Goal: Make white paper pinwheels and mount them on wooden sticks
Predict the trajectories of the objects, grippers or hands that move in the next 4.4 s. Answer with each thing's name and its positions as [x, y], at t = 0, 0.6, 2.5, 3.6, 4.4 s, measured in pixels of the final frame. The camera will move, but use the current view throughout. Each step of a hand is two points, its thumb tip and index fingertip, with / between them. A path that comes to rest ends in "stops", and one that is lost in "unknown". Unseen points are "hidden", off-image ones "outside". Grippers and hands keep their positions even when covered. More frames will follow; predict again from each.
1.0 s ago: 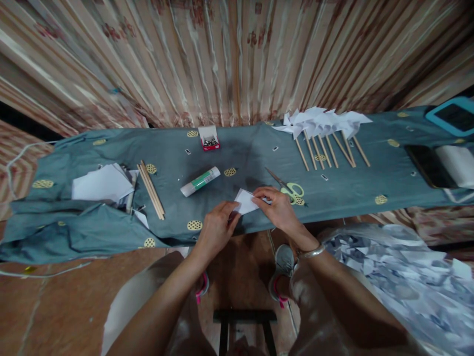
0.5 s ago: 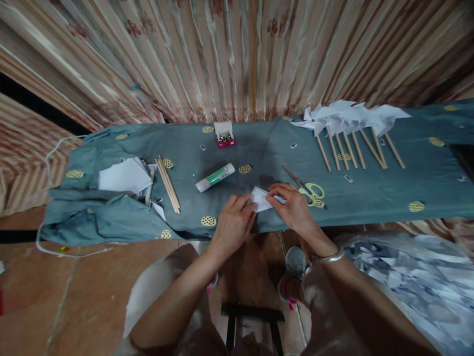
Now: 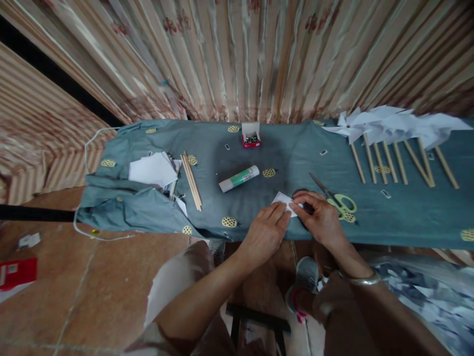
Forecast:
white paper square with diagonal folds: [284, 204] [284, 203] [291, 208] [308, 207] [290, 203]
left hand: [287, 225]/[290, 212] [289, 225]/[290, 214] [286, 222]/[291, 220] [282, 215]/[287, 212] [280, 219]/[288, 207]

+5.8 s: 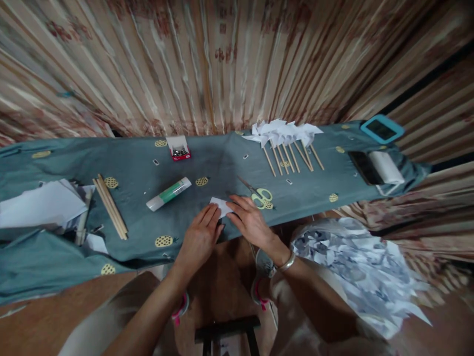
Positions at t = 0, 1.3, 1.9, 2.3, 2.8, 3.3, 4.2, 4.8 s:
left hand: [222, 225]/[223, 210] [220, 233]/[222, 210] [219, 235]/[222, 211] [220, 235]/[223, 212] [219, 236]/[222, 212] [219, 235]/[223, 212] [218, 231]/[222, 210] [218, 231]/[222, 210]

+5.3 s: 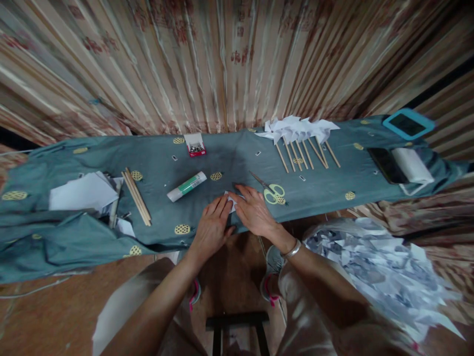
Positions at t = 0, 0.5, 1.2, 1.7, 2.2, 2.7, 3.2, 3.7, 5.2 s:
right hand: [236, 205]/[228, 193] [234, 205]/[227, 193] [239, 205]/[230, 195] [250, 208]/[243, 195] [243, 223]/[237, 206] [239, 231]/[236, 208] [240, 232]/[236, 208] [238, 233]/[236, 208] [240, 231]/[240, 207]

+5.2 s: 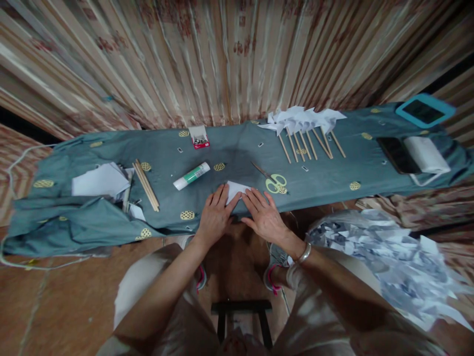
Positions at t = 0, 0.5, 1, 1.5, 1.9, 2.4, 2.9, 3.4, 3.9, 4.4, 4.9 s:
white paper square with diagonal folds: [236, 191] [234, 190] [233, 192] [232, 193] [231, 192] [238, 190] [236, 181] [233, 190] [231, 191] [234, 194] [236, 199]
left hand: [230, 217]/[239, 194] [226, 219]/[235, 196] [220, 221]/[227, 199] [209, 226]/[218, 205] [215, 212]/[217, 200] [229, 206]/[234, 196] [227, 186]/[229, 181] [224, 189]/[222, 181] [226, 193]/[225, 190] [219, 193]/[229, 191] [224, 204]/[229, 203]
right hand: [242, 218]/[241, 195] [242, 218]/[241, 195] [242, 218]/[241, 195] [242, 218]/[241, 195] [241, 215]/[241, 193] [242, 197]/[245, 173] [248, 189]/[239, 190] [250, 197]/[240, 197] [247, 194]/[241, 180] [249, 199]/[244, 198] [247, 211]/[241, 206]

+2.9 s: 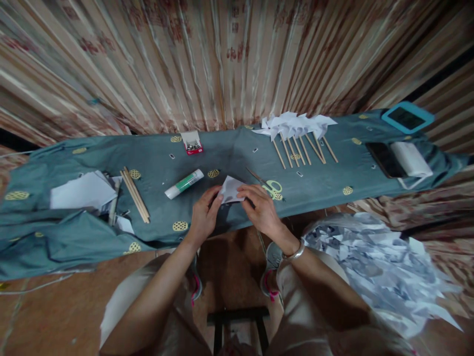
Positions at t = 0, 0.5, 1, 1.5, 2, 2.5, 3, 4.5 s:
white paper square with diagonal folds: [231, 190] [228, 198] [227, 199] [230, 203] [232, 208] [232, 202] stops
left hand: [223, 196]/[224, 189] [219, 198]/[217, 190] [221, 202]/[220, 198] [214, 202]/[224, 199] [219, 214]/[224, 212] [223, 207]/[226, 206] [229, 213]/[236, 198] unknown
right hand: [244, 198]/[235, 199] [246, 205]/[236, 206] [243, 203]/[237, 189] [245, 208]/[240, 207] [243, 220]/[237, 215] [242, 203]/[240, 207] [241, 199]/[243, 204] [241, 198]/[243, 203]

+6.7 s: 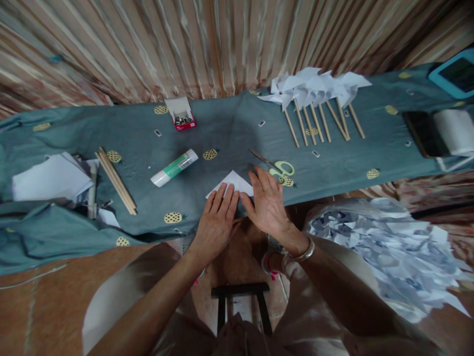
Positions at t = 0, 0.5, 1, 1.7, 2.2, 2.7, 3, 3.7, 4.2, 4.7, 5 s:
right hand: [242, 192]/[248, 173] [244, 192]/[248, 173] [255, 192]/[250, 175] [261, 194]/[253, 177] [265, 194]/[252, 178] [229, 200]/[213, 188] [224, 198]/[211, 190] [242, 189]/[231, 174] [255, 194]/[243, 184] [267, 207]/[256, 196] [276, 198]/[265, 188]

